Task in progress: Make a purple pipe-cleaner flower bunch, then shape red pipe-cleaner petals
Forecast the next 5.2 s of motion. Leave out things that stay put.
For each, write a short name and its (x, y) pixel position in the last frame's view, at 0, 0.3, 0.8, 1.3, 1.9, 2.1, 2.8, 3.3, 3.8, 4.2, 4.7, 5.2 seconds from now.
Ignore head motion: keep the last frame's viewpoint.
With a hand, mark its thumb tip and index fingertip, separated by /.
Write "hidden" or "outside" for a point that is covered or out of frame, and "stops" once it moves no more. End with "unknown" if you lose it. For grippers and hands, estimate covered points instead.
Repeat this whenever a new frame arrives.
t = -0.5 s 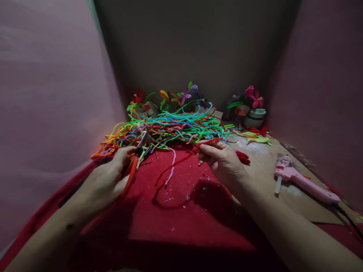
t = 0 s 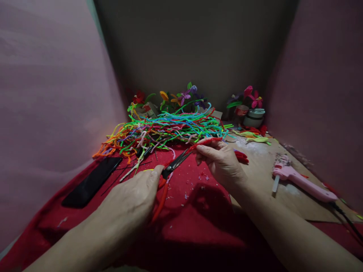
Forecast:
scissors with red and yellow handles: (168, 171) (169, 170) (167, 171) (168, 171) (169, 172) (170, 170) (172, 167) (173, 160) (182, 137) (187, 140) (177, 140) (179, 140)
left hand: (148, 189)/(162, 172) (150, 187)/(163, 171) (145, 185)/(162, 171) (145, 185)/(161, 169) (149, 185)/(161, 174) (150, 181)/(162, 171) (157, 176)/(162, 174) (159, 171)/(165, 167) (196, 153)/(193, 141) (191, 151)/(191, 136) (189, 151)/(185, 136) (191, 152)/(186, 138)
right hand: (199, 147)/(201, 147) (197, 150)/(200, 151) (196, 150)/(197, 152) (194, 152)/(196, 155) (193, 153)/(195, 155) (192, 153)/(195, 155) (194, 153)/(195, 155) (195, 150)/(197, 153) (197, 150)/(197, 149) (199, 148)/(197, 150) (198, 150)/(195, 148) (197, 150)/(199, 147)

